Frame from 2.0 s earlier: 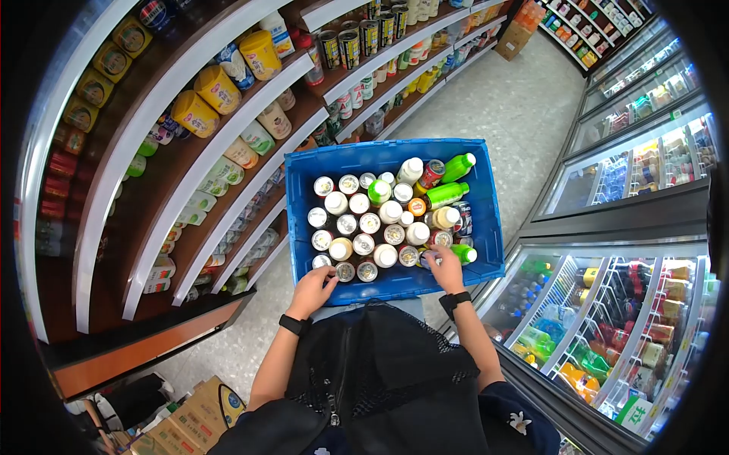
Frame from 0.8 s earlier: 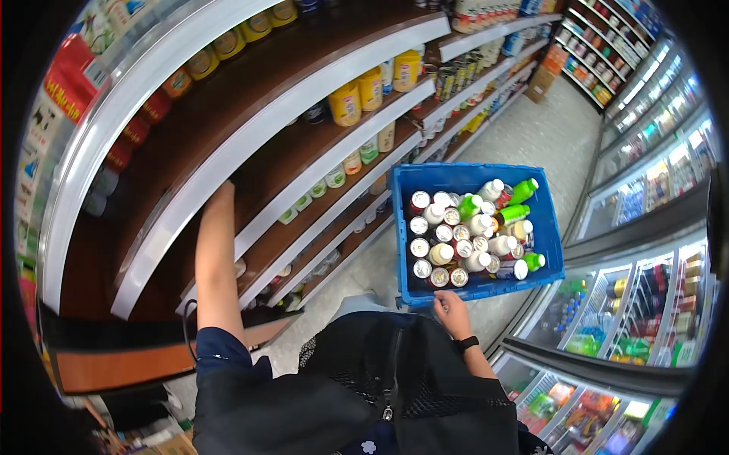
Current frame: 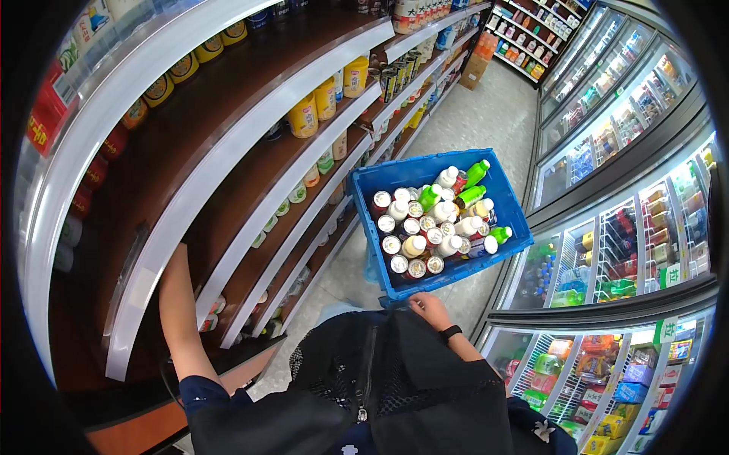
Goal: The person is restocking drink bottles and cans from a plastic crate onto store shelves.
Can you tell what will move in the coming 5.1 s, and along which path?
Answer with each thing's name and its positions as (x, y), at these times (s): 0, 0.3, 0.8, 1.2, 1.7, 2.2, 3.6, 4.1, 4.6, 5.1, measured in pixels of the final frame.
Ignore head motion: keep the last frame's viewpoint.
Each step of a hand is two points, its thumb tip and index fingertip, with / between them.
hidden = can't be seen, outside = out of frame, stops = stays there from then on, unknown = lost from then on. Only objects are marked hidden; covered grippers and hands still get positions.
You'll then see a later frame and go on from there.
green bottle with white cap: hidden (230, 192) (271, 242) (409, 292) (477, 253) (480, 254) (476, 254) (475, 186) (427, 186) (424, 186)
green bottle with white cap: hidden hidden (228, 240) (353, 241) (450, 238) hidden (414, 236) (412, 246) (428, 271) (424, 274)
left hand: (217, 182)/(201, 167) (227, 202)/(208, 184) (279, 262)/(251, 248) (406, 300)/(395, 278) (441, 221)/(441, 204) (407, 231)/(409, 224) (407, 248)/(394, 228) (404, 258)/(389, 244) (425, 288)/(411, 278) (420, 291)/(407, 277)
right hand: (411, 300)/(411, 297) (413, 301)/(413, 298) (419, 302)/(418, 299) (416, 309)/(415, 274) (469, 265)/(478, 239) (478, 265)/(481, 243) (477, 262)/(479, 242) (478, 192)/(483, 176) (426, 186)/(427, 169) (427, 183)/(427, 167)

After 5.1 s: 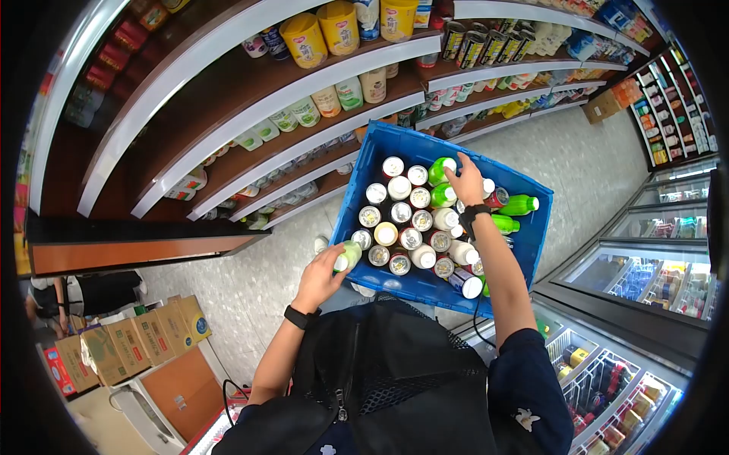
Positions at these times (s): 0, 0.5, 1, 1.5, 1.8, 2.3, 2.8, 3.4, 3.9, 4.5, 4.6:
green bottle with white cap: (347, 256) (352, 250) (366, 255) (409, 263) (468, 270) (499, 266) (489, 275) (491, 279) (514, 287) stops
left hand: (347, 268)/(343, 246) (361, 255)/(359, 232) (382, 269)/(390, 244) (429, 278)/(440, 250) (386, 255)/(388, 243) (356, 253)/(354, 244) (351, 260)/(350, 249) (343, 258)/(343, 247) (243, 160)/(243, 146) outside outside
right hand: (447, 169)/(459, 154) (467, 241)/(470, 235) (414, 276)/(424, 258) (420, 281)/(441, 260) (480, 282)/(506, 277) (506, 272)/(528, 271) (493, 283)/(514, 280) (500, 281)/(514, 285) (442, 269)/(446, 263) (399, 280)/(403, 277) (403, 283)/(407, 281)

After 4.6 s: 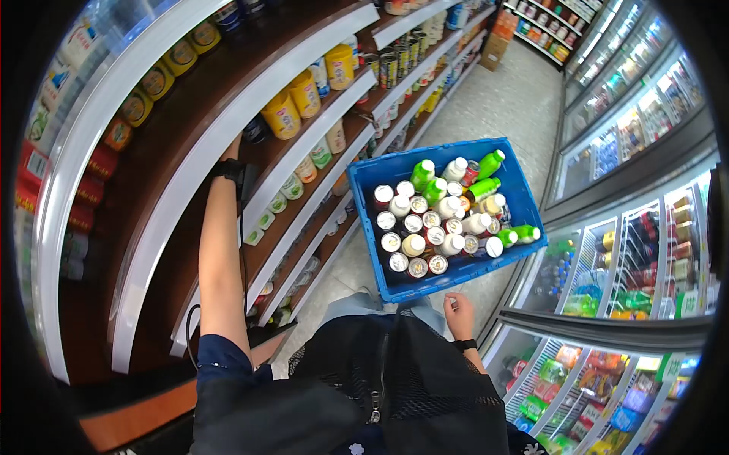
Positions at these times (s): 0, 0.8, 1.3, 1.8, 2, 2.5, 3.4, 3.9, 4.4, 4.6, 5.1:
white drink bottle: hidden hidden (231, 202) (307, 270) (354, 291) (403, 310) (483, 290) (468, 298) (454, 313) (470, 291) (439, 249)
blue and silver can: (255, 131) (252, 190) (228, 226) (293, 301) (339, 316) (376, 336) (393, 365) (388, 381) (396, 374) (430, 340) (366, 270)
left hand: (237, 112)/(224, 109) (229, 179)/(216, 172) (198, 221)/(194, 215) (272, 270)/(288, 240) (333, 289)/(353, 262) (387, 308)/(413, 291) (365, 324)/(382, 322) (346, 350)/(372, 359) (360, 353)/(376, 357) (419, 320)/(408, 325) (359, 246)/(344, 251)
right hand: (445, 298)/(446, 294) (435, 326)/(436, 324) (433, 319)/(434, 319) (433, 306)/(433, 307) (420, 294)/(419, 292) (406, 297)/(402, 276) (487, 296)/(499, 277) (473, 305)/(478, 290) (458, 323)/(462, 306) (473, 299)/(478, 286) (438, 250)/(449, 241)

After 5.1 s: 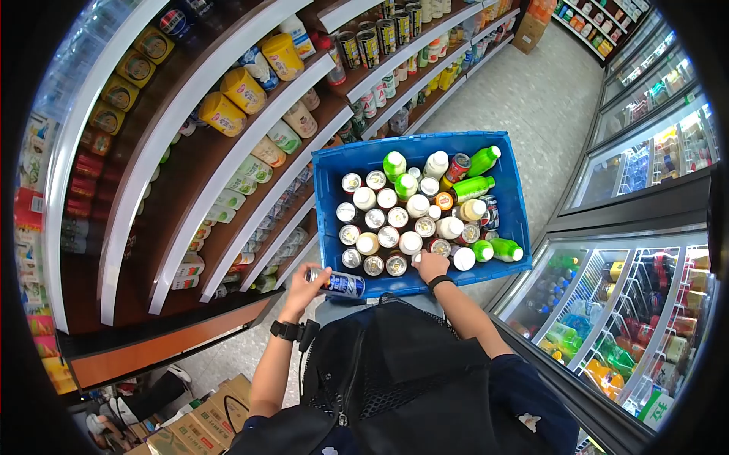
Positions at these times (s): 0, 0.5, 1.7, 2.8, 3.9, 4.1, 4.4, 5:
white drink bottle: (418, 259) (422, 277) stops
blue and silver can: (337, 283) (354, 229) hidden (365, 229) stops
blue and silver can: hidden hidden hidden hidden (239, 174) (235, 198) (236, 206) (219, 281)
left hand: (332, 266)/(323, 265) (356, 238)/(353, 222) (358, 226)/(363, 218) (298, 225)/(297, 222) (229, 171)/(218, 159) (223, 191)/(213, 178) (217, 204)/(208, 195) (227, 294)/(210, 288)
right hand: (413, 263)/(425, 256) (419, 286)/(425, 279) (404, 293)/(405, 291) (404, 300)/(407, 300) (406, 298)/(408, 298) (406, 298)/(408, 298) (405, 299)/(407, 300) (291, 225)/(288, 214)

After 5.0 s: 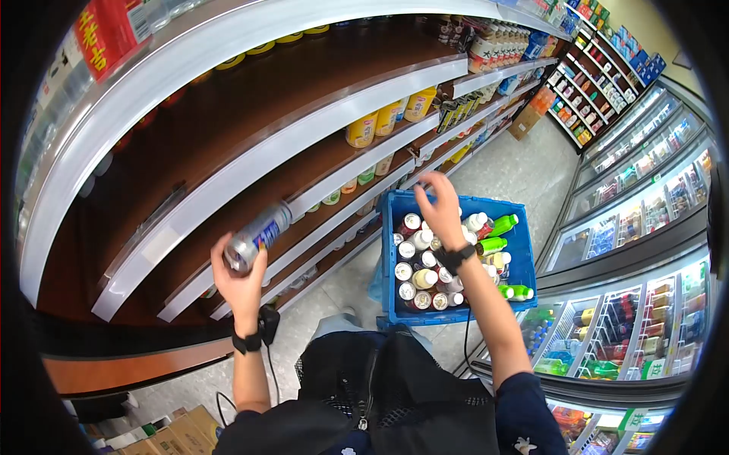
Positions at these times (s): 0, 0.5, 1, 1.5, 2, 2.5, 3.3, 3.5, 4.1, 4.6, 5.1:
blue and silver can: (257, 237) (254, 324) (334, 318) (435, 274) stops
yellow-lidded drink cup: (361, 130) (337, 136) (404, 177) (506, 295) (496, 300) (490, 298) (529, 269) (523, 268) (510, 272) (511, 274) (510, 287)
left hand: (267, 262)/(238, 246) (258, 320)/(239, 310) (342, 319)/(320, 303) (439, 282)/(434, 262) (432, 278)/(427, 256) (435, 279)/(430, 259) (429, 291)/(411, 269) (425, 299)/(411, 282) (429, 305)/(422, 298) (443, 306)/(436, 300) (549, 360)/(546, 348)
right hand: (411, 173)/(414, 158) (321, 133)/(333, 113) (408, 192)/(428, 157) (508, 298)/(522, 280) (498, 307)/(507, 285) (492, 306)/(499, 284) (528, 271)/(541, 258) (524, 270)/(534, 258) (509, 275)/(518, 261) (509, 277)/(519, 265) (507, 294)/(515, 273)

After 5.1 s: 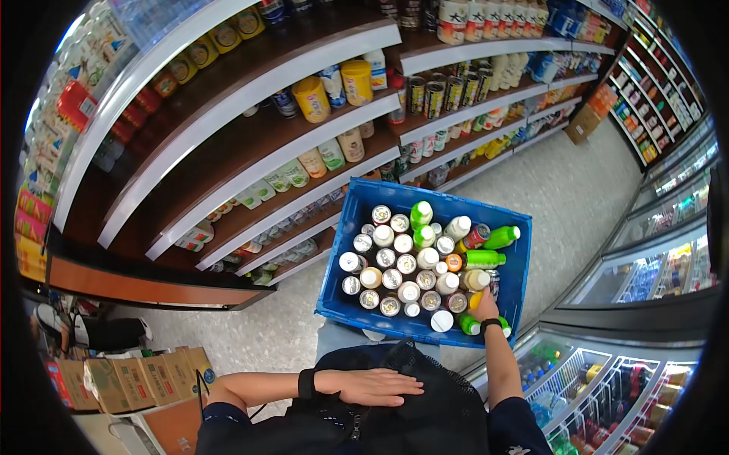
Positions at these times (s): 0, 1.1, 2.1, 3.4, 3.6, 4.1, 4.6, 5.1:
yellow-lidded drink cup: (475, 300) (487, 300) (461, 288) stops
dark blue can: (285, 104) (285, 104) (285, 104) (267, 111) (269, 109) hidden hidden hidden
left hand: (399, 401)/(421, 387) (421, 395)/(437, 384) (296, 279)/(308, 263) (277, 84)/(274, 72) (272, 83)/(264, 74) unknown
right hand: (467, 307)/(484, 284) (477, 309)/(493, 288) (442, 319)/(457, 313) (357, 361)/(359, 363) (373, 348)/(375, 349) (372, 342)/(374, 344) (360, 342)/(363, 345) (357, 343)/(361, 340)

